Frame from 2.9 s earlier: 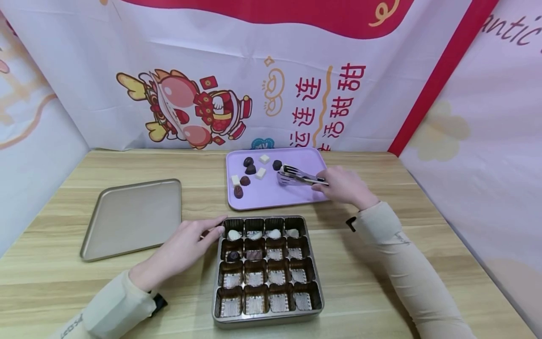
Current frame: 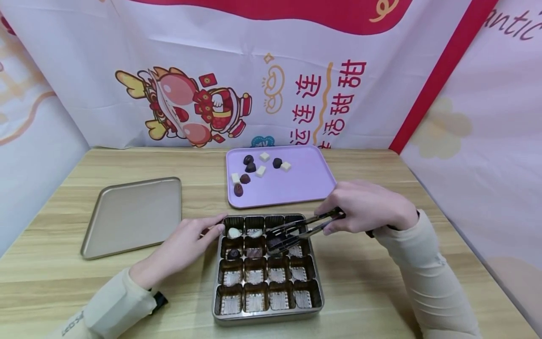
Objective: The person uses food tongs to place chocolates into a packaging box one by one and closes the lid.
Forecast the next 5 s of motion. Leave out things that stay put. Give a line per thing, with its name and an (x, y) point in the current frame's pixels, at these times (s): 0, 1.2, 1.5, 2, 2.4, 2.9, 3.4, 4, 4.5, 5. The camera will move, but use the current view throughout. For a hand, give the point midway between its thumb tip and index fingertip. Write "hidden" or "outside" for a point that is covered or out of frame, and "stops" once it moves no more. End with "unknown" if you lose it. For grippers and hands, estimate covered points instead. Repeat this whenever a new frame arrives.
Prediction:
metal food tongs: (309, 227) (317, 165) (314, 162) (294, 156) (291, 154) (291, 155) (293, 154) (298, 152) (289, 153) (287, 152)
right hand: (314, 230) (320, 172) (317, 170) (301, 163) (296, 156) (295, 158) (298, 159) (303, 156) (292, 159) (294, 158)

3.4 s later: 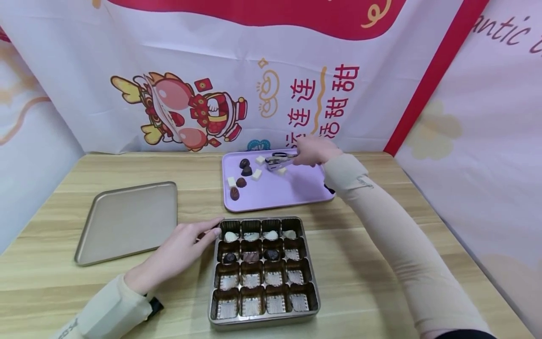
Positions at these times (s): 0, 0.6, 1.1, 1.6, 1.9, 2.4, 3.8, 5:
metal food tongs: (289, 157) (293, 155) (285, 156) (283, 155) (283, 159) (283, 153) (292, 158) (309, 190)
oval dark chocolate: (272, 165) (267, 160) (268, 159) (272, 157) (271, 159) (271, 155) (276, 158) (279, 184)
right hand: (294, 162) (298, 159) (287, 162) (289, 161) (289, 166) (286, 163) (295, 169) (318, 204)

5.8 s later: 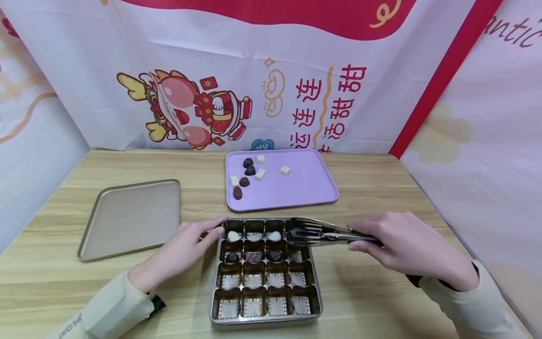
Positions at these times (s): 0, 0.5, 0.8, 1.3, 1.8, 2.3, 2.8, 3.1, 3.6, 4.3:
metal food tongs: (334, 234) (335, 240) (336, 242) (335, 232) (331, 213) (313, 175) (304, 171) (306, 172) (303, 170) (298, 179)
oval dark chocolate: (296, 233) (297, 244) (297, 248) (294, 253) stops
right hand: (348, 245) (352, 251) (350, 252) (340, 236) (340, 223) (319, 186) (310, 180) (307, 178) (310, 179) (303, 190)

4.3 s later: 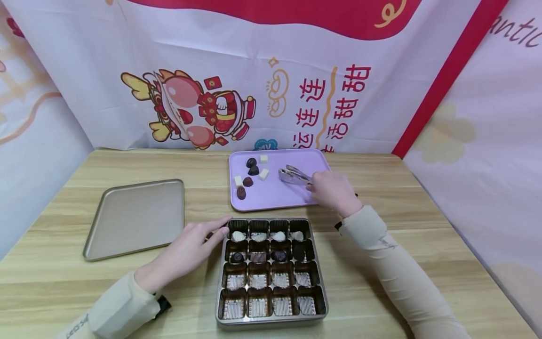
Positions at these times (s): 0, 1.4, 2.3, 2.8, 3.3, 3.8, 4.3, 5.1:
metal food tongs: (302, 179) (297, 178) (296, 183) (298, 173) (292, 192) (269, 255) (266, 259) (291, 184)
square white chocolate: (285, 175) (279, 174) (279, 176) (274, 167) (257, 188) (237, 263) (234, 271) (236, 280)
right hand: (307, 190) (305, 186) (301, 192) (304, 186) (305, 203) (290, 253) (285, 258) (300, 193)

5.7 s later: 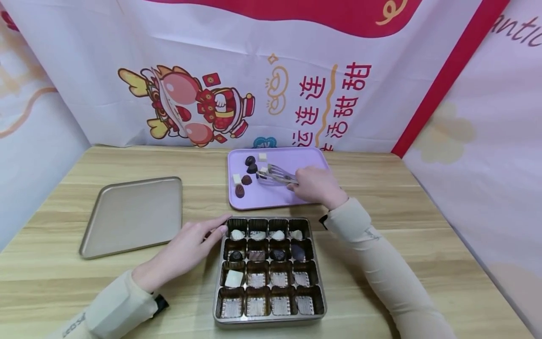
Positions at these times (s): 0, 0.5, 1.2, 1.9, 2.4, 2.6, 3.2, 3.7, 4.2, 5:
metal food tongs: (284, 177) (275, 176) (283, 177) (296, 185) (307, 205) (298, 229) (290, 261) (290, 263) (290, 266) (294, 216)
square white chocolate: (263, 172) (257, 172) (262, 176) (265, 186) (264, 208) (256, 237) (254, 275) (256, 275) stops
right hand: (290, 189) (281, 187) (291, 185) (309, 193) (323, 213) (318, 232) (313, 260) (312, 262) (310, 265) (310, 225)

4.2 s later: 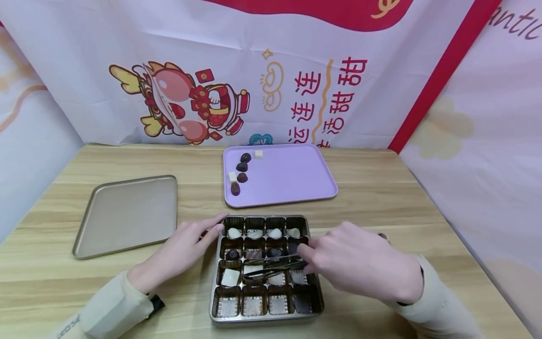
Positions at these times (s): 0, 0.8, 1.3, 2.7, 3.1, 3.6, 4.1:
metal food tongs: (284, 264) (288, 214) (282, 151) (273, 151) (275, 152) (288, 159) (298, 169)
square white chocolate: (258, 154) (258, 154) (258, 154) (257, 152) (258, 153) (266, 158) (271, 166)
right hand: (304, 263) (304, 222) (291, 162) (279, 159) (280, 160) (295, 168) (307, 180)

